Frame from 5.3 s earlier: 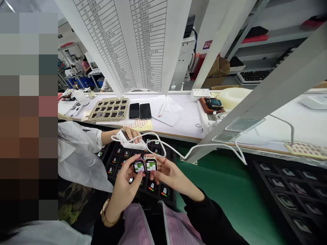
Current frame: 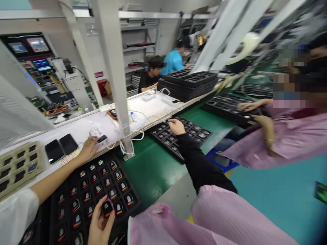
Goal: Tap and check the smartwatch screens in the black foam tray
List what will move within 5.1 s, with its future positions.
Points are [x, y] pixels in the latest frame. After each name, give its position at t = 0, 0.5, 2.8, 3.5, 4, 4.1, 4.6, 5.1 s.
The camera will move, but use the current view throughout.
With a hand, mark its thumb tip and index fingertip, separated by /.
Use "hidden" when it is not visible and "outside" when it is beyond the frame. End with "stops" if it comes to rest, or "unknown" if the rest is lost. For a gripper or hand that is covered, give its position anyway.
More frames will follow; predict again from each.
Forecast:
purple smartwatch: [107, 208] [102, 214] [117, 209] [114, 164] stops
pale-cased smartwatch: [113, 165] [113, 165] [113, 165] [113, 165] [113, 165] [113, 165] [111, 168] [71, 233]
left hand: [112, 210]/[106, 197] [106, 215]/[99, 203] unknown
right hand: [167, 128]/[167, 126] [108, 160]/[106, 149] [120, 219]/[110, 204] [112, 169]/[113, 162] [113, 163]/[115, 162] [114, 166]/[116, 165] [112, 168]/[114, 168] [93, 211]/[97, 212]

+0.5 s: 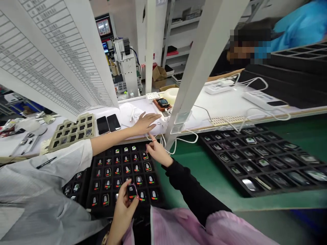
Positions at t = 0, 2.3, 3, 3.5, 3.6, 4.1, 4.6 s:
purple smartwatch: [132, 191] [145, 194] [146, 152] [144, 150] stops
pale-cased smartwatch: [145, 156] [145, 156] [145, 156] [145, 156] [145, 156] [146, 156] [116, 196]
right hand: [146, 147]/[146, 136] [147, 205]/[139, 187] [145, 156]/[146, 150] [146, 151]/[147, 151] [146, 154]/[148, 154] [143, 155]/[145, 155] [125, 184]/[126, 185]

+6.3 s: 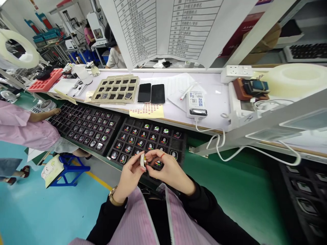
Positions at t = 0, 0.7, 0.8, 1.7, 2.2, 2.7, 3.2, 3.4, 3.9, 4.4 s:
pale-cased smartwatch: [143, 161] [148, 160] [148, 158] [149, 159] [151, 160] [152, 162] [152, 161] [151, 161] [151, 161] [165, 164]
left hand: [145, 167]/[144, 152] [148, 163]/[148, 151] [147, 160]/[147, 150] [141, 156]/[147, 151] [146, 158]/[150, 150] [149, 163]/[152, 153] [149, 161]/[152, 152] [147, 160]/[151, 152] [144, 157]/[150, 150] [157, 160]/[163, 151]
right hand: [148, 166]/[145, 158] [152, 164]/[150, 157] [151, 161]/[150, 154] [162, 175]/[161, 177] [166, 159]/[168, 161] [164, 163]/[163, 161] [165, 163]/[164, 160] [165, 162]/[166, 159] [167, 161]/[167, 155] [177, 165]/[177, 158]

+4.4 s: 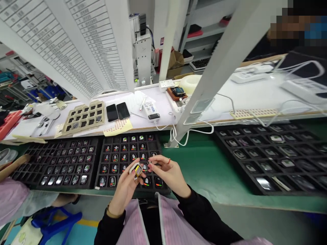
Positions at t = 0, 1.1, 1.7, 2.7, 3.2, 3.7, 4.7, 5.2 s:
pale-cased smartwatch: [137, 170] [153, 157] [159, 162] [180, 167] [187, 165] [176, 164] [160, 162] [175, 161]
left hand: [135, 170]/[138, 159] [152, 157]/[153, 150] [162, 168]/[162, 156] unknown
right hand: [149, 166]/[149, 161] [155, 159]/[155, 160] [159, 163]/[160, 164] [187, 173]/[180, 165] [190, 172]/[185, 166] [182, 165]/[179, 164] [175, 158]/[171, 156] [187, 161]/[183, 157]

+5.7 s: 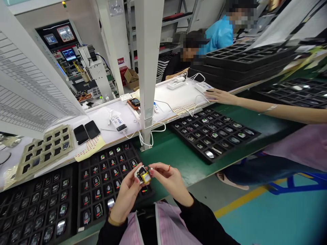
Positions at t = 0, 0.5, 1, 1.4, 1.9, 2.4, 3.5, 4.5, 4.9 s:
pale-cased smartwatch: [143, 176] [143, 179] [141, 182] [140, 182] [139, 183] [138, 185] [145, 196] [144, 197] [141, 200]
left hand: [138, 177]/[141, 165] [138, 179]/[142, 167] [135, 179]/[142, 174] [135, 180]/[141, 172] [135, 181]/[140, 171] [134, 182]/[140, 173] [142, 194]/[149, 186] [138, 191]/[147, 193] [133, 191]/[144, 192]
right hand: [150, 171]/[148, 168] [150, 171]/[146, 170] [144, 172]/[142, 172] [140, 175]/[139, 175] [138, 175]/[136, 177] [138, 176]/[136, 177] [143, 192]/[141, 188] [141, 187]/[141, 190] [135, 189]/[138, 191]

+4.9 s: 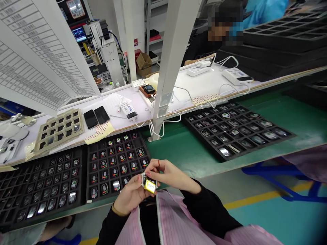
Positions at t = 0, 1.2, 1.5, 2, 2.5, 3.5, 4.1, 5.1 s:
pale-cased smartwatch: [149, 184] [136, 177] [130, 175] [130, 177] [128, 178] [122, 178] [119, 180] [123, 188]
left hand: [142, 175]/[152, 177] [127, 167]/[142, 171] [121, 166]/[136, 168] [122, 168]/[135, 170] [119, 171]/[133, 169] [112, 174]/[125, 167] [111, 175]/[122, 171] [117, 183]/[122, 174]
right hand: [145, 173]/[146, 176] [135, 167]/[132, 167] [130, 165]/[129, 167] [129, 168]/[131, 170] [125, 168]/[128, 173] [121, 170]/[123, 176] [118, 173]/[119, 177] [121, 176]/[124, 180]

